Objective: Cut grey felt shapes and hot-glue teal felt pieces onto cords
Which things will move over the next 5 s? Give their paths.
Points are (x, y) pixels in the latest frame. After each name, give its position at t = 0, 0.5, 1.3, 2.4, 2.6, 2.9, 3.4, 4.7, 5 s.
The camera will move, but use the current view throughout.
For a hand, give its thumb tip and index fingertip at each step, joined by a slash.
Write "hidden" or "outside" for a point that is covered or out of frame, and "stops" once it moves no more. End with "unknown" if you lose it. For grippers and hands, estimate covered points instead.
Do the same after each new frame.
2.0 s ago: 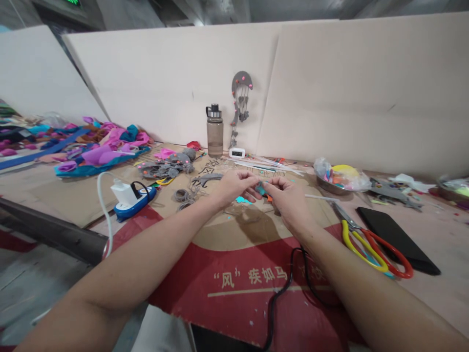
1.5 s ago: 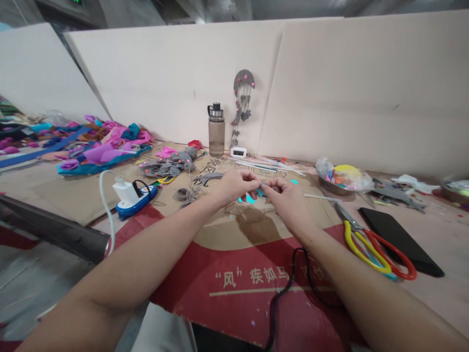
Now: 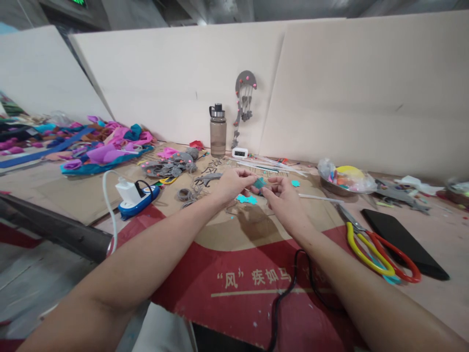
teal and grey felt piece on a cord: (259, 183) (244, 164) (244, 162) (244, 166) (244, 166) (244, 166) (245, 165) (248, 166) (251, 169)
blue hot glue gun: (270, 196) (270, 196) (280, 182) (272, 167) (272, 167) (272, 167) (274, 167) hidden (275, 192)
left hand: (258, 179)/(258, 181) (240, 159)/(240, 162) (241, 157)/(240, 160) (243, 158)/(241, 164) (244, 158)/(241, 164) (244, 158)/(241, 164) (244, 158)/(241, 164) (246, 162)/(246, 167) (248, 165)/(250, 167)
right hand: (263, 187)/(268, 182) (245, 207)/(247, 217) (278, 196)/(281, 197) (270, 183)/(271, 169) stops

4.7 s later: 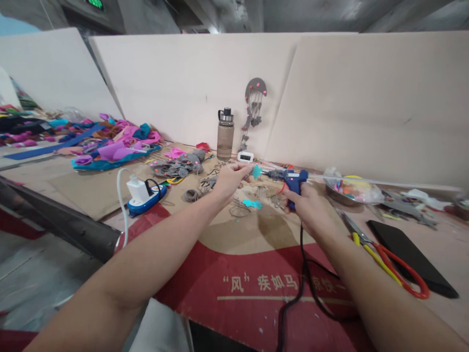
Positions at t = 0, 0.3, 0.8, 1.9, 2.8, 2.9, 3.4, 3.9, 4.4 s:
teal and grey felt piece on a cord: (256, 171) (259, 173) (271, 181) (275, 184) (272, 189) (272, 189) (272, 191) stops
left hand: (255, 167)/(254, 171) (257, 170)/(258, 172) (266, 177)/(268, 179) (275, 185)/(274, 184) (270, 187)/(271, 188) (270, 188)/(271, 189) (269, 191)/(271, 192) (269, 191)/(272, 189) (273, 192)/(274, 193)

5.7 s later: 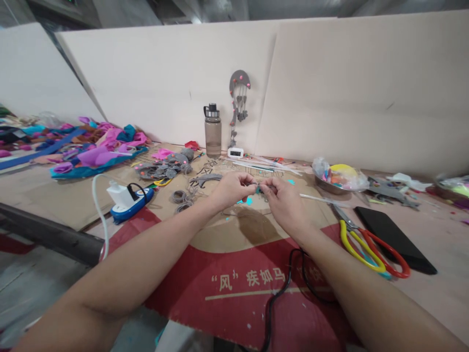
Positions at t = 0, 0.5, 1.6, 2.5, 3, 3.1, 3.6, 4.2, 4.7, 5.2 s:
teal and grey felt piece on a cord: (259, 189) (259, 191) (260, 190) (259, 189) (259, 190) (259, 190) (246, 185) (241, 161) (254, 172) (249, 170)
left hand: (256, 189)/(255, 191) (259, 190)/(259, 193) (259, 194)/(258, 194) (259, 193)/(259, 191) (256, 194)/(258, 195) (256, 193)/(258, 195) (251, 188)/(253, 188) (239, 157)/(236, 160) (252, 172)/(251, 173) (250, 169)/(249, 168)
right hand: (263, 186)/(261, 191) (264, 186)/(263, 193) (263, 189)/(262, 194) (263, 185)/(263, 189) (262, 186)/(262, 189) (262, 186)/(262, 190) (252, 193)/(249, 184) (259, 197)/(250, 192) (269, 181)/(271, 180) (272, 192)/(280, 194)

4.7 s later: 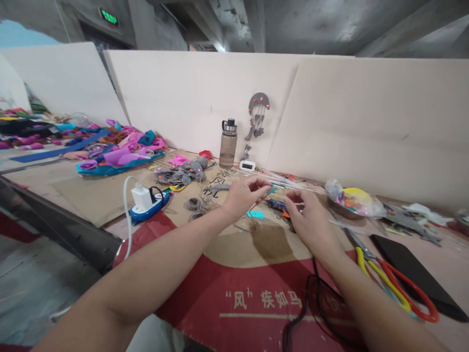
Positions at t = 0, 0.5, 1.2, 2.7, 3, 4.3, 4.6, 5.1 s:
teal and grey felt piece on a cord: (273, 189) (268, 186) (278, 204) (260, 198) (268, 186) (258, 179) stops
blue hot glue gun: (284, 207) (287, 209) hidden hidden (302, 212) (301, 180) (297, 183) (291, 184)
left hand: (271, 188)/(270, 189) (269, 185)/(267, 183) (271, 201)/(275, 201) (272, 202)/(275, 204) (270, 181)/(263, 183) (258, 174)/(255, 177) stops
right hand: (287, 198)/(287, 197) (287, 209)/(293, 213) (281, 200)/(281, 201) (267, 208)/(261, 202) (263, 230)/(255, 212) (293, 195)/(296, 185) (291, 196)/(291, 179) (288, 199)/(288, 184)

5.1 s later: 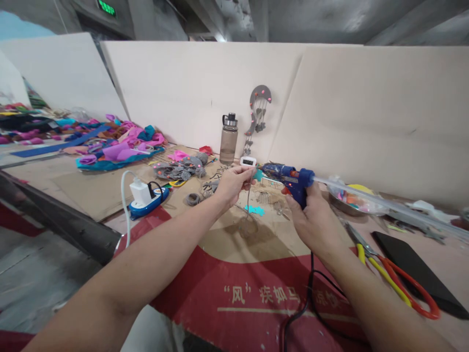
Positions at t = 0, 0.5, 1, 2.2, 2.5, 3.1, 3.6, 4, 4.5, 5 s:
blue hot glue gun: (292, 179) (292, 179) (293, 179) (291, 179) (291, 180) (292, 179) (292, 180) (292, 180) (298, 180) (290, 205)
right hand: (289, 195)/(289, 180) (289, 195)/(290, 179) (289, 195)/(290, 180) (289, 195)/(290, 180) (288, 195)/(290, 181) (289, 195)/(290, 180) (288, 196)/(291, 179) (288, 195)/(291, 178) (292, 193)/(293, 181) (292, 207)/(303, 212)

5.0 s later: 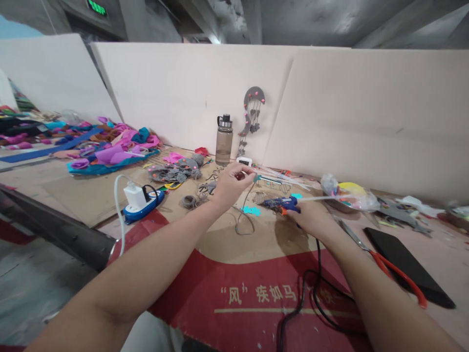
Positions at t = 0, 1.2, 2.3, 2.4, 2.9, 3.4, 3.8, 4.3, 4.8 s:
teal and grey felt piece on a cord: (256, 178) (267, 186) (267, 190) (267, 191) (269, 194) (271, 195) (270, 197) stops
blue hot glue gun: (284, 204) (273, 207) stops
left hand: (255, 176)/(255, 177) (266, 184)/(263, 187) (266, 189)/(265, 189) (267, 188)/(265, 190) (269, 189)/(267, 192) (268, 190)/(269, 193) (266, 195)/(269, 196) (265, 194)/(268, 198) (268, 196)/(270, 199)
right hand: (287, 207)/(297, 212) (269, 188)/(269, 194) (271, 190)/(275, 196) (271, 190)/(276, 192) (272, 190)/(272, 194) (274, 192)/(275, 197) stops

